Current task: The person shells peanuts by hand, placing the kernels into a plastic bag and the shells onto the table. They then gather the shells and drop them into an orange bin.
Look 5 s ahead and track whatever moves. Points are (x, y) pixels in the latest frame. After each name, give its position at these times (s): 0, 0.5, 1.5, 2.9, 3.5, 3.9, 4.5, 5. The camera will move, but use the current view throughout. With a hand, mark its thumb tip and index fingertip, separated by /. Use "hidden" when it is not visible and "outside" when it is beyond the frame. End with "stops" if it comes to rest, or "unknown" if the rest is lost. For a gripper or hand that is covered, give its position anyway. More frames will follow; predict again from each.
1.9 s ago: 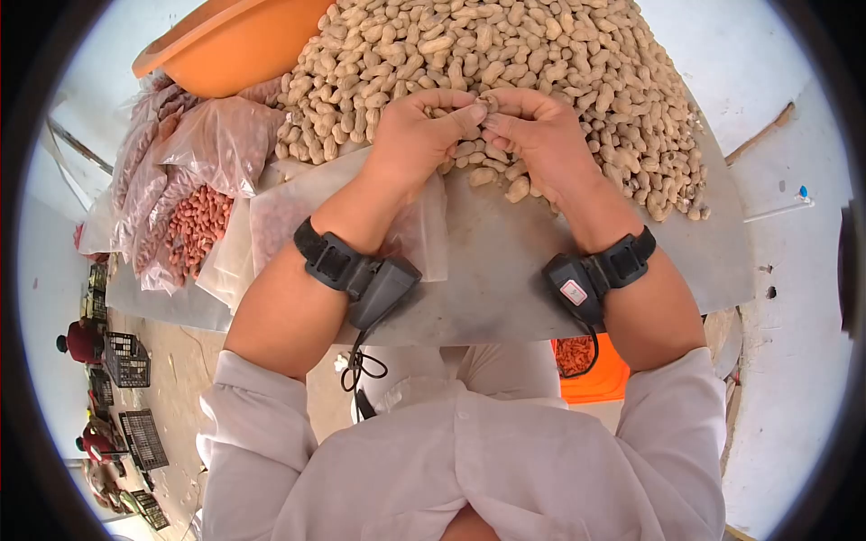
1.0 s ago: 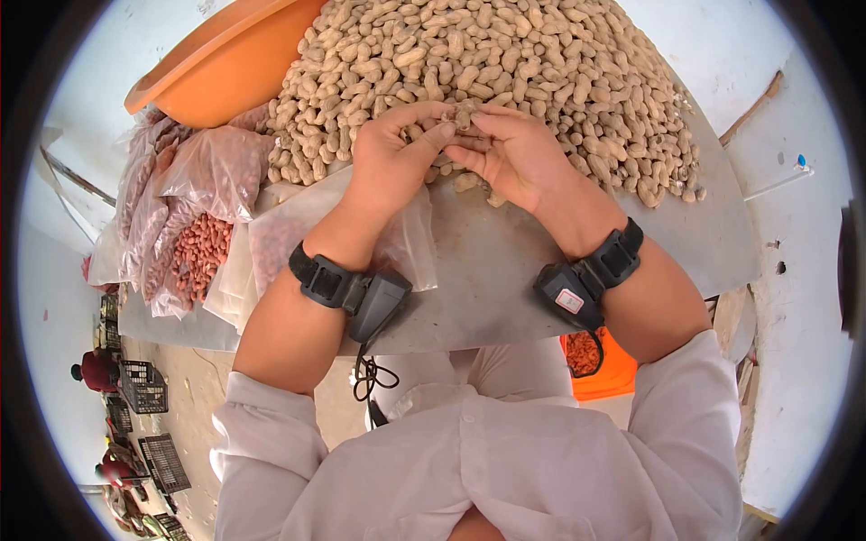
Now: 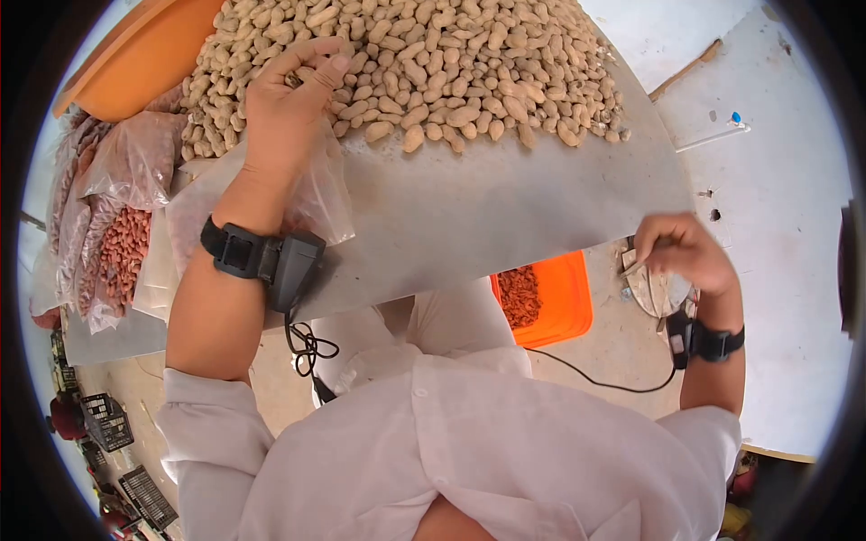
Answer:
peanut in shell: hidden (305, 74) (368, 61) (594, 247) hidden hidden hidden hidden
peanut in shell: hidden hidden hidden (332, 58) (356, 68) (344, 62) (348, 74) (346, 65)
left hand: (346, 59)/(341, 47) (286, 44)/(317, 44) (335, 63)/(345, 52) (347, 67)/(346, 48) (368, 78)/(366, 54) (346, 67)/(352, 66) (355, 79)/(355, 79) (340, 56)/(358, 68)
right hand: (653, 265)/(645, 259) (603, 192)/(567, 136) (371, 53)/(355, 50) (591, 265)/(574, 258) (596, 283)/(580, 255) (348, 90)/(333, 43) (336, 90)/(330, 68) (345, 91)/(329, 67)

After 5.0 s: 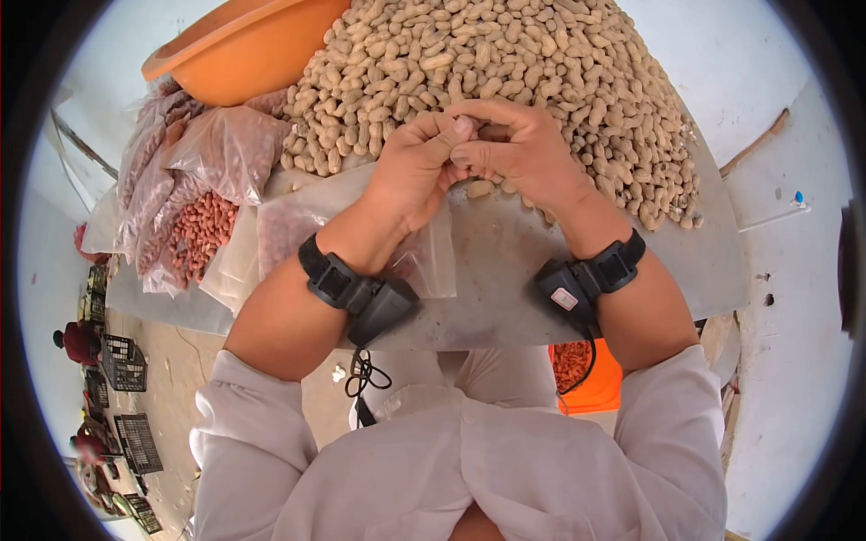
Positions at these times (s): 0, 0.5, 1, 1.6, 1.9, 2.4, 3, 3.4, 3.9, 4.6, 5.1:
peanut in shell: (467, 127) (472, 117) (453, 140) (467, 136) hidden hidden hidden hidden hidden hidden hidden
peanut in shell: (479, 189) (479, 189) (479, 189) (479, 189) (479, 189) (471, 158) (457, 120) (456, 121) (462, 131) (467, 112) (457, 128)
handful of red peanut kernels: hidden (455, 130) (441, 160) hidden hidden hidden hidden hidden hidden hidden (436, 168)
left hand: (463, 116)/(476, 131) (437, 112)/(456, 115) (434, 122)/(448, 126) (470, 137)/(471, 113) (440, 111)/(451, 98) (438, 110)/(452, 103) (466, 129)/(465, 113) (464, 129)/(463, 131) (465, 129)/(467, 140) (447, 114)/(458, 128) (438, 126)/(450, 134)
right hand: (465, 153)/(451, 125) (470, 133)/(460, 103) (469, 138)/(442, 126) (477, 114)/(459, 126) (479, 179)/(471, 171) (477, 150)/(477, 145) (479, 120)/(478, 117) (474, 125)/(456, 112) (462, 139)/(450, 123) (477, 114)/(457, 103) (461, 140)/(452, 124)

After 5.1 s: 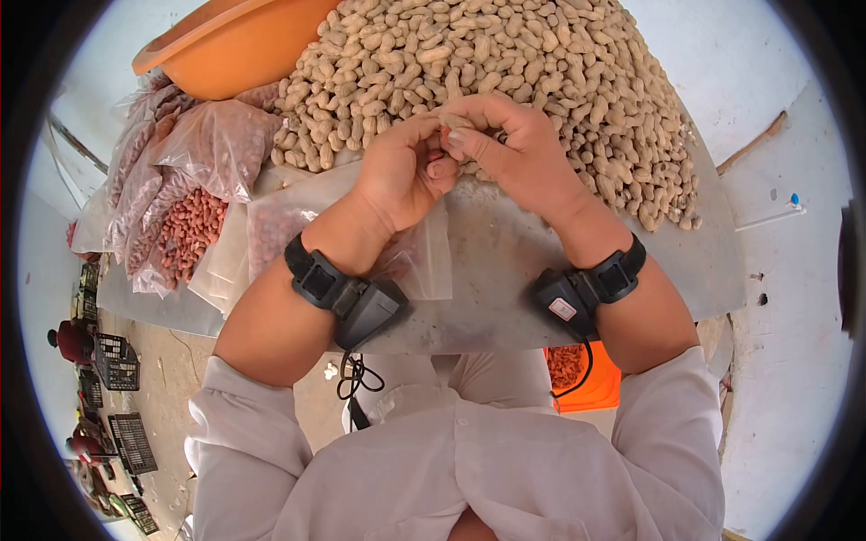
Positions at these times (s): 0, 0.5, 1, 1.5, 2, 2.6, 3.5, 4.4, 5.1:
left hand: (436, 121)/(448, 129) (450, 118)/(465, 125) (419, 97)/(455, 103) (409, 97)/(432, 99) (421, 100)/(440, 101) (416, 100)/(437, 99) (451, 111)/(465, 110) (455, 117)/(458, 119) (437, 111)/(457, 111)
right hand: (460, 136)/(451, 119) (463, 126)/(456, 113) (537, 78)/(517, 77) (506, 165)/(493, 151) (473, 142)/(470, 134) (516, 187)/(516, 172) (478, 132)/(473, 118) (469, 130)/(472, 133) (474, 114)/(467, 110)

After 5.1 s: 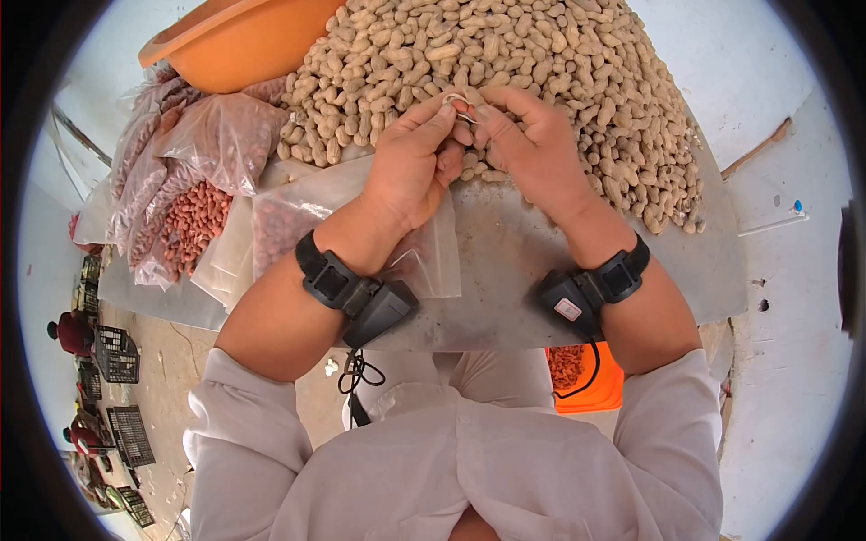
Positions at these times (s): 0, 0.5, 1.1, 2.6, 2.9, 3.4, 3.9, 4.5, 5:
handful of empty peanut shells: hidden hidden (528, 144) hidden hidden hidden (501, 157) hidden hidden
left hand: (446, 108)/(466, 109) (448, 108)/(460, 121) (434, 94)/(452, 96) (462, 112)/(468, 106) (461, 111)/(466, 106) (467, 116)/(472, 120) (464, 112)/(470, 117) (451, 108)/(470, 97) (434, 103)/(458, 117)
right hand: (484, 112)/(476, 108) (484, 116)/(473, 102) (498, 111)/(489, 109) (475, 127)/(481, 117) (479, 129)/(481, 120) (477, 136)/(482, 133) (485, 115)/(474, 127) (477, 117)/(465, 117) (476, 124)/(476, 107)

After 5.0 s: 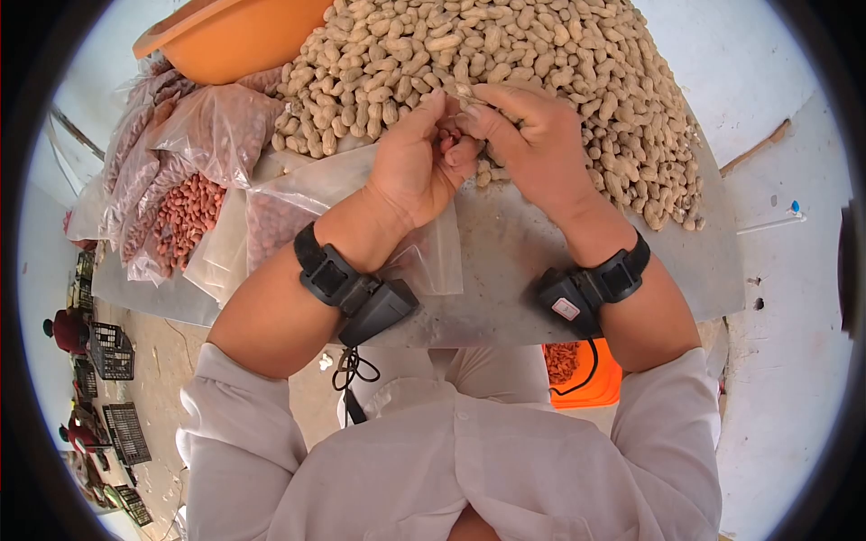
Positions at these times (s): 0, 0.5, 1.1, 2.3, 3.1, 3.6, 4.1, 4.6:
left hand: (435, 93)/(459, 108) (446, 105)/(458, 118) (456, 102)/(462, 109) (465, 99)/(466, 122) (460, 99)/(468, 117) (452, 99)/(466, 112) (452, 113)/(452, 123) (473, 124)/(476, 128)
right hand: (479, 114)/(478, 97) (478, 115)/(472, 99) (481, 114)/(480, 101) (486, 108)/(473, 117) (497, 101)/(476, 107) (489, 105)/(486, 102) (475, 120)/(476, 115) (485, 114)/(483, 113)

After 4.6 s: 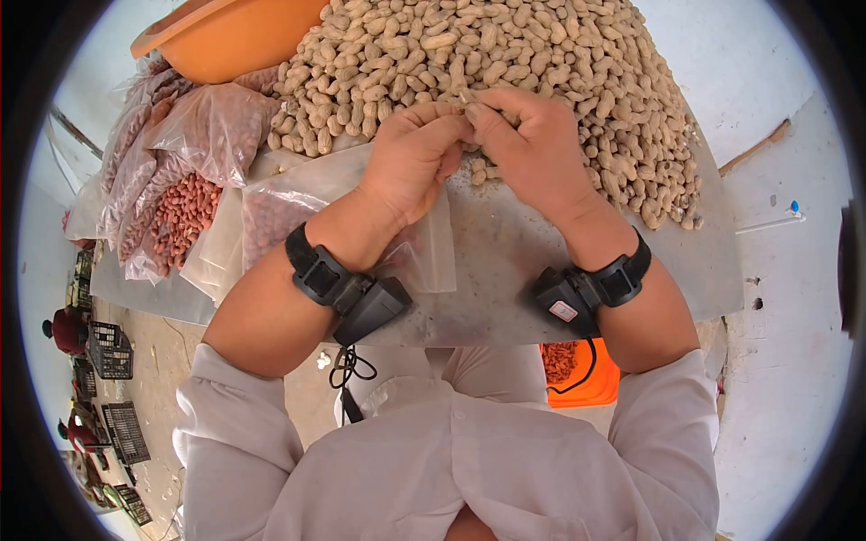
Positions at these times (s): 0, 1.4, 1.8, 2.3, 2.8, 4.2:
left hand: (468, 122)/(471, 126) (462, 113)/(474, 105) (463, 114)/(476, 105) (470, 119)/(480, 110) (467, 109)/(469, 97) (468, 118)/(476, 112)
right hand: (479, 112)/(477, 111) (803, 180)/(790, 157) (700, 348)/(695, 349) (727, 334)/(729, 329) (514, 90)/(502, 55) (491, 120)/(482, 105)

